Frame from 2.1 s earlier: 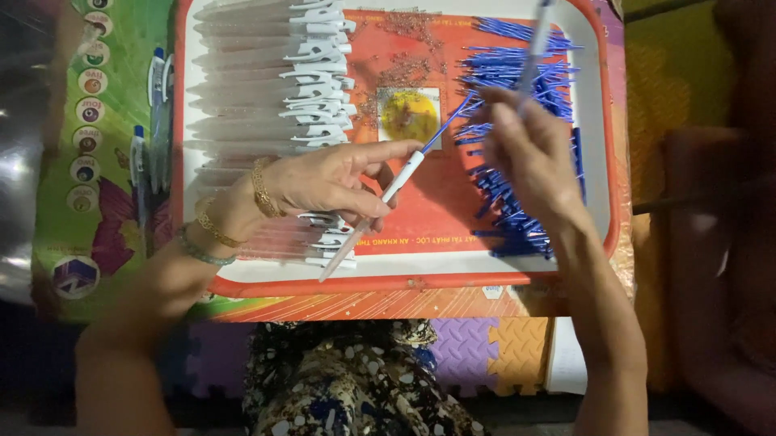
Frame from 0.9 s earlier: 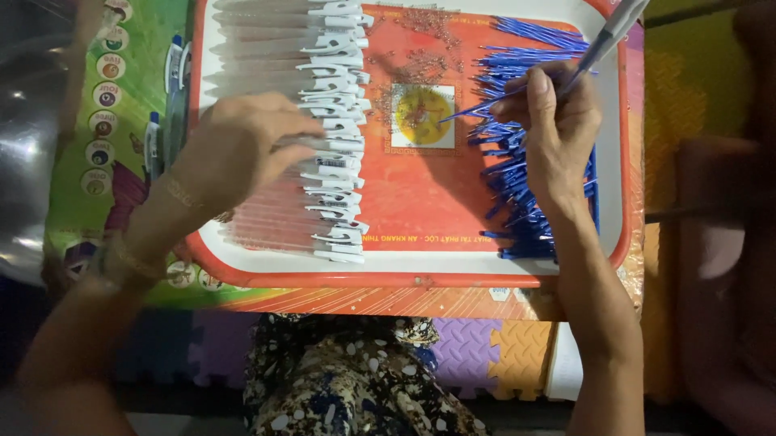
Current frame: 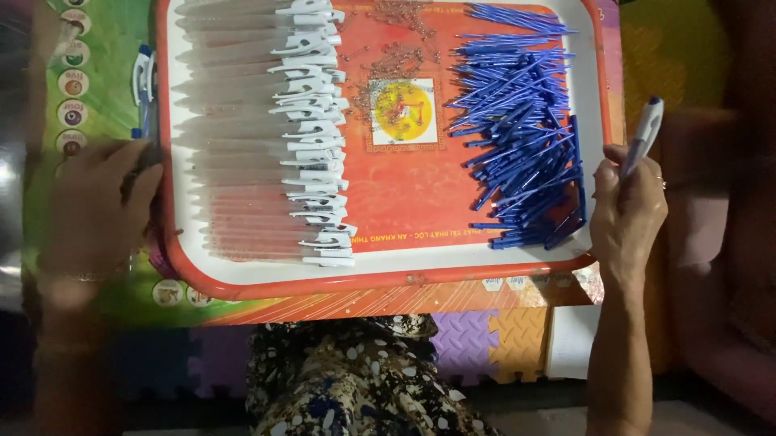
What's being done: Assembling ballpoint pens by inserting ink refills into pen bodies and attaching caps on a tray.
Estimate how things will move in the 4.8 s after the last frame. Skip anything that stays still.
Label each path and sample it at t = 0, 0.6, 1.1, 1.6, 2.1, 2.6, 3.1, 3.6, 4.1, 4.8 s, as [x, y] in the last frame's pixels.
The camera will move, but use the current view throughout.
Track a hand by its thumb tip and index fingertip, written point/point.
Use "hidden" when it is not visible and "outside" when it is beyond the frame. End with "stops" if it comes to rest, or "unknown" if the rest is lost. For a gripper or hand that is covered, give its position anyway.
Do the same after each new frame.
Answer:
blue and white pen with clear barrel: [635, 151] [518, 181] [531, 82] [512, 30] [434, 58] [441, 59] [489, 111] [482, 118] [478, 120] [463, 189]
clear pen with white clip: [134, 191] [139, 198] [134, 201] [232, 125] [354, 188] [360, 166] [355, 143] [356, 148] stops
left hand: [153, 173]/[143, 142] [165, 155]/[128, 129] [145, 162]/[130, 135] [260, 113]/[264, 70] [379, 176]/[394, 137] [379, 167]/[398, 139] [369, 154]/[378, 127] [375, 157]/[379, 126] [374, 154]/[373, 126] [371, 160]/[372, 133]
right hand: [608, 168]/[602, 153] [537, 191]/[537, 187] [540, 105]/[547, 87] [481, 55]/[449, 66] [393, 94]/[394, 107] [403, 84]/[402, 96] [400, 125]/[421, 111] [382, 127]/[408, 119] [381, 125]/[402, 124] [378, 141]/[390, 143]

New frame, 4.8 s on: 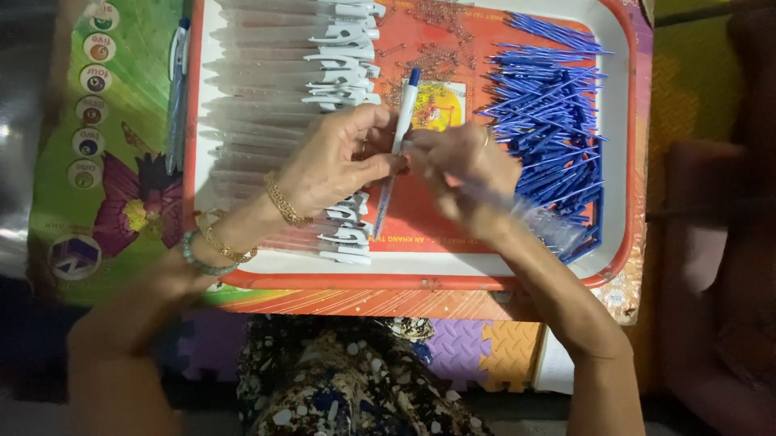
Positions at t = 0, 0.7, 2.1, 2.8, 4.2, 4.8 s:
blue and white pen with clear barrel: [497, 201] [527, 97] [616, 52] [636, 63] [627, 103] [674, 39]
clear pen with white clip: [396, 151] [408, 191] [377, 215] [336, 98] hidden hidden
blue ink refill: hidden hidden [502, 100] [528, 89] hidden [616, 51]
left hand: [405, 161]/[408, 135] [416, 199]/[443, 154] [403, 207]/[438, 141] [355, 87]/[363, 113] [285, 176]/[273, 119] [184, 111]/[171, 71]
right hand: [415, 144]/[428, 147] [460, 113]/[455, 127] [566, 48]/[547, 64] [581, 60]/[561, 75] [603, 111]/[598, 105] [638, 43]/[624, 45]

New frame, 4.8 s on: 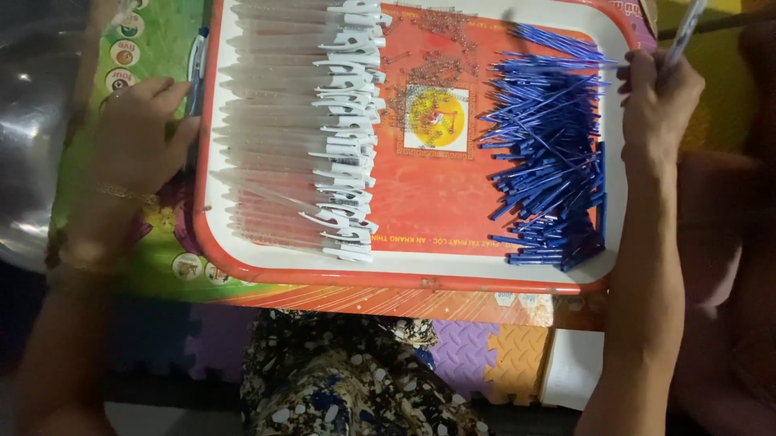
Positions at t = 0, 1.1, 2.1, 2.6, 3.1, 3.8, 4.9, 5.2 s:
blue and white pen with clear barrel: [673, 55] [616, 85] [525, 133] [476, 206] [517, 123] [611, 50] [533, 56] [589, 45]
clear pen with white clip: [194, 94] [153, 93] [396, 148] [392, 151] [398, 173] [385, 222] [374, 214] [361, 145]
blue ink refill: hidden hidden hidden hidden hidden [440, 159] [451, 118] [494, 75]
dark blue pen plunger: hidden hidden [431, 75] [414, 75] [444, 111] [529, 80] hidden hidden
left hand: [199, 119]/[188, 82] [159, 84]/[130, 118] [407, 158]/[423, 128] [405, 157]/[414, 126] [401, 183]/[430, 157] [394, 228]/[439, 149] [387, 210]/[429, 144] [381, 150]/[396, 130]
right hand: [637, 58]/[624, 60] [572, 81]/[522, 110] [433, 131]/[449, 125] [406, 154]/[412, 156] [454, 115]/[431, 103] [565, 41]/[549, 70] [488, 67]/[473, 88] [553, 36]/[535, 47]

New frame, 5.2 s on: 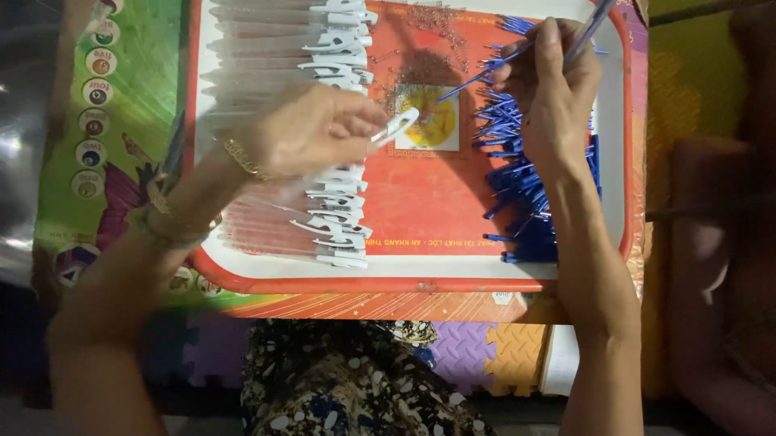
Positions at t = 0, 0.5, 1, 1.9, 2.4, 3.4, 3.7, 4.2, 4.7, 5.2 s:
blue and white pen with clear barrel: [584, 39] [568, 45] [567, 41] [581, 33] [673, 17] [587, 16] [588, 11] [601, 15] [593, 22] [572, 21]
clear pen with white clip: [354, 148] [328, 79] [306, 73] [244, 42] hidden hidden hidden hidden hidden hidden
blue ink refill: [487, 71] [482, 77] [478, 78] [475, 80] [588, 27] hidden hidden hidden hidden hidden
clear pen with white clip: [167, 156] [167, 156] [167, 156] [167, 156] [167, 156] [167, 156] [167, 156] [167, 156] [130, 114] [105, 77]
left hand: [375, 152]/[389, 131] [354, 78]/[359, 97] [329, 76]/[344, 77] [307, 67]/[317, 67] [295, 67]/[310, 53] [148, 143]/[152, 107] [250, 108]/[241, 68] [165, 131]/[135, 95] [125, 121]/[126, 140] [139, 129]/[136, 107]
right hand: [547, 31]/[529, 42] [529, 45]/[512, 53] [523, 45]/[513, 47] [534, 46]/[520, 45] [633, 5]/[626, 5] [583, 34]/[591, 6] [575, 35]/[574, 31] [574, 29]/[569, 26] [560, 36]/[551, 36] [524, 59]/[497, 51]

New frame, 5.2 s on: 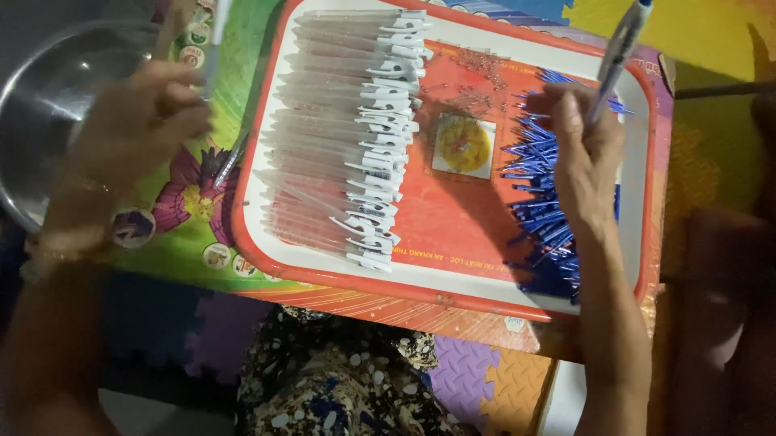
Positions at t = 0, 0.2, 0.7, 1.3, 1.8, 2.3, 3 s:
blue and white pen with clear barrel: [610, 75] [546, 71] [582, 96] [547, 145] [524, 186] [569, 193] [722, 104]
clear pen with white clip: [210, 67] [372, 103] [437, 151] [427, 150] [419, 160] [424, 169] [420, 201]
dark blue pen plunger: hidden [405, 18] [466, 85] [450, 89] [444, 98] [467, 114] [609, 93]
left hand: [215, 116]/[215, 98] [349, 181]/[358, 167] [438, 171]/[449, 142] [437, 166]/[440, 137] [432, 173]/[428, 150] [430, 185]/[436, 171] [431, 209]/[444, 199]
right hand: [564, 101]/[539, 92] [507, 104]/[477, 87] [563, 94]/[492, 126] [452, 142]/[473, 137] [428, 154]/[443, 151] [508, 130]/[489, 119] [667, 64]/[636, 84]

